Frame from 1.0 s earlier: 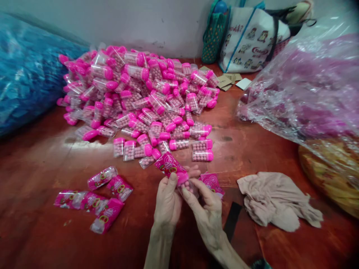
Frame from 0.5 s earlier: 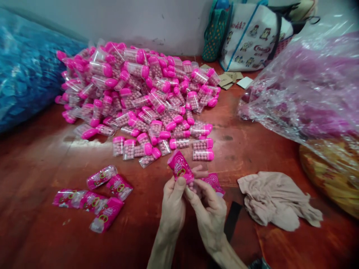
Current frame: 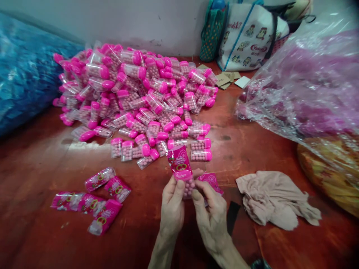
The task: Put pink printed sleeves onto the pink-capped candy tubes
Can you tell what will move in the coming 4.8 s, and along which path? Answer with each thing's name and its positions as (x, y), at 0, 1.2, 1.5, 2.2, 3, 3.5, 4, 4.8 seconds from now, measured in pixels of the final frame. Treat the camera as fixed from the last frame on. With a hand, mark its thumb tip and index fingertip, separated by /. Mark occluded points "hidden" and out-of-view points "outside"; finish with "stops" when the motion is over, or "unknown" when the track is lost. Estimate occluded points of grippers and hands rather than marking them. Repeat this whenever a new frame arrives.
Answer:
pink-capped candy tube: (186, 184) (198, 195) (196, 191) (201, 196) (190, 187) (189, 179) (191, 179) (192, 179)
pink printed sleeve: (179, 162) (214, 178) (210, 176) (204, 173) (186, 167) (177, 165) (183, 165) (185, 164)
left hand: (183, 179)/(190, 171) (210, 204)/(201, 173) (207, 201)/(196, 169) (197, 186)/(206, 175) (189, 174)/(192, 178) (182, 173)/(190, 170) (184, 178)/(187, 172) (183, 179)/(185, 190)
right hand: (194, 191)/(191, 183) (199, 184)/(196, 183) (195, 187)/(194, 191) (200, 184)/(199, 189) (191, 199)/(193, 175) (194, 187)/(195, 174) (194, 184)/(191, 188) (193, 184)/(190, 186)

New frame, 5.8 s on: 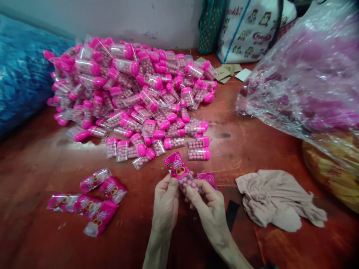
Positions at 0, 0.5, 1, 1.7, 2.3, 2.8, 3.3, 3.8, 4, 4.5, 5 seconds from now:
pink-capped candy tube: (186, 182) (188, 181) (193, 185) (152, 209) hidden hidden hidden hidden hidden hidden hidden
pink printed sleeve: (177, 167) (181, 171) (189, 175) (142, 204) hidden hidden hidden hidden hidden hidden hidden
pink printed sleeve: hidden hidden hidden hidden hidden (209, 187) (217, 188) (210, 194) (211, 195) (197, 197) (198, 193)
left hand: (177, 176)/(183, 173) (185, 178)/(191, 177) (193, 184)/(196, 185) (153, 224)/(156, 212) unknown
right hand: (189, 188)/(185, 189) (188, 189)/(186, 185) (189, 194)/(191, 176) (237, 197)/(239, 178) (242, 198)/(244, 190) (218, 191)/(213, 194) (234, 192)/(225, 195) (214, 202)/(211, 199) (214, 202)/(210, 213) (201, 204)/(199, 217) (208, 197)/(205, 211)

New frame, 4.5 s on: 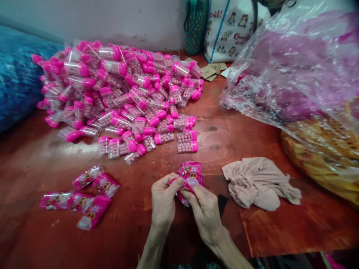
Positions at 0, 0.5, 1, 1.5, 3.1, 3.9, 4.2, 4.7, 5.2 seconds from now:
pink printed sleeve: (184, 184) (185, 181) (181, 178) (160, 175) (157, 172) (142, 175) (148, 176) (151, 174) (153, 174)
pink-capped candy tube: (187, 146) (187, 146) (187, 146) (187, 146) (165, 154) (170, 169) (169, 182) (173, 181) (177, 180)
left hand: (183, 178)/(182, 185) (178, 176)/(172, 172) (181, 179)/(183, 179) (157, 168)/(157, 168) (152, 167)/(151, 167) (135, 171)/(134, 172) (142, 171)/(143, 169) (146, 169)/(146, 168) (148, 167)/(147, 168)
right hand: (187, 190)/(185, 202) (194, 183)/(191, 196) (191, 183)/(190, 196) (194, 153)/(190, 157) (168, 160)/(163, 148) (168, 169)/(168, 154) (168, 184)/(169, 162) (169, 183)/(171, 163) (173, 180)/(173, 163)

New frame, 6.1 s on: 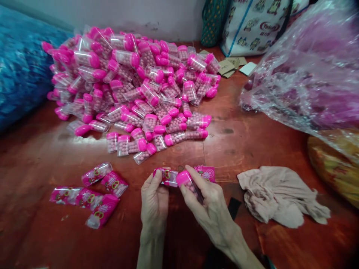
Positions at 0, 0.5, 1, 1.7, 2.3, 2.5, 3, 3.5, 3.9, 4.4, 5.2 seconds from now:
left hand: (161, 171)/(162, 171) (165, 171)/(166, 170) (166, 171)/(167, 169) (169, 172)/(165, 169) (172, 171)/(159, 161) (175, 172)/(161, 160) (171, 172)/(169, 168) (169, 172)/(166, 164) (174, 174)/(168, 174) (174, 177)/(169, 167) (177, 176)/(184, 174)
right hand: (186, 189)/(185, 167) (185, 189)/(183, 169) (185, 189)/(179, 171) (182, 187)/(180, 168) (185, 184)/(180, 165) (184, 183)/(180, 166) (179, 185)/(180, 173) (177, 188)/(176, 182) (177, 189)/(175, 184) (177, 191)/(176, 186) (176, 192)/(177, 187)

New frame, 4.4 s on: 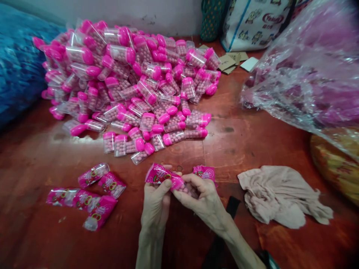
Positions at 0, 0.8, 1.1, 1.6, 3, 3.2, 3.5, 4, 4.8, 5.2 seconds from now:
pink printed sleeve: (160, 176) (162, 172) (163, 171) (161, 165) (161, 170) (164, 171) (162, 170) (190, 187) (212, 193) (213, 193)
pink-capped candy tube: (183, 187) (182, 186) (182, 187) (178, 182) (179, 188) (181, 190) (174, 194) (184, 217) (189, 211) (194, 212)
left hand: (172, 178)/(167, 168) (175, 178)/(183, 175) (173, 178)/(184, 178) (173, 176)/(185, 175) (173, 181)/(180, 178) (178, 185)/(183, 184) (170, 187)/(179, 185) (186, 206)/(193, 205) (191, 217)/(195, 212) (201, 223)/(202, 221)
right hand: (176, 193)/(174, 188) (174, 194)/(175, 188) (172, 196)/(176, 190) (174, 192)/(176, 199) (176, 196)/(172, 205) (178, 195)/(173, 202) (186, 198)/(183, 198) (188, 206)/(182, 209) (189, 205)/(188, 212) (192, 197)/(191, 211)

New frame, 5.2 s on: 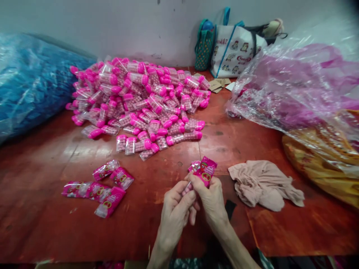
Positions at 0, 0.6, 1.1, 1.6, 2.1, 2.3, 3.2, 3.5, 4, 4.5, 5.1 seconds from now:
pink printed sleeve: (205, 171) (195, 170) (199, 169) (184, 181) (179, 179) (176, 179) (171, 173) (169, 174) (167, 173) (167, 172) (175, 172)
pink-capped candy tube: (192, 186) (188, 185) (193, 183) (186, 190) (183, 184) (181, 184) (180, 183) (178, 182) (175, 180) (173, 179) (179, 177)
left hand: (197, 191)/(198, 193) (190, 183)/(191, 187) (197, 186)/(196, 183) (183, 175)/(184, 174) (172, 175)/(172, 169) (168, 175)/(166, 167) (173, 171)/(180, 172) (174, 173)/(180, 175) (172, 172)/(178, 173) (167, 173)/(179, 173) (179, 175)/(189, 177)
right hand: (191, 174)/(190, 187) (191, 175)/(189, 190) (190, 173)/(189, 183) (178, 201)/(179, 190) unknown

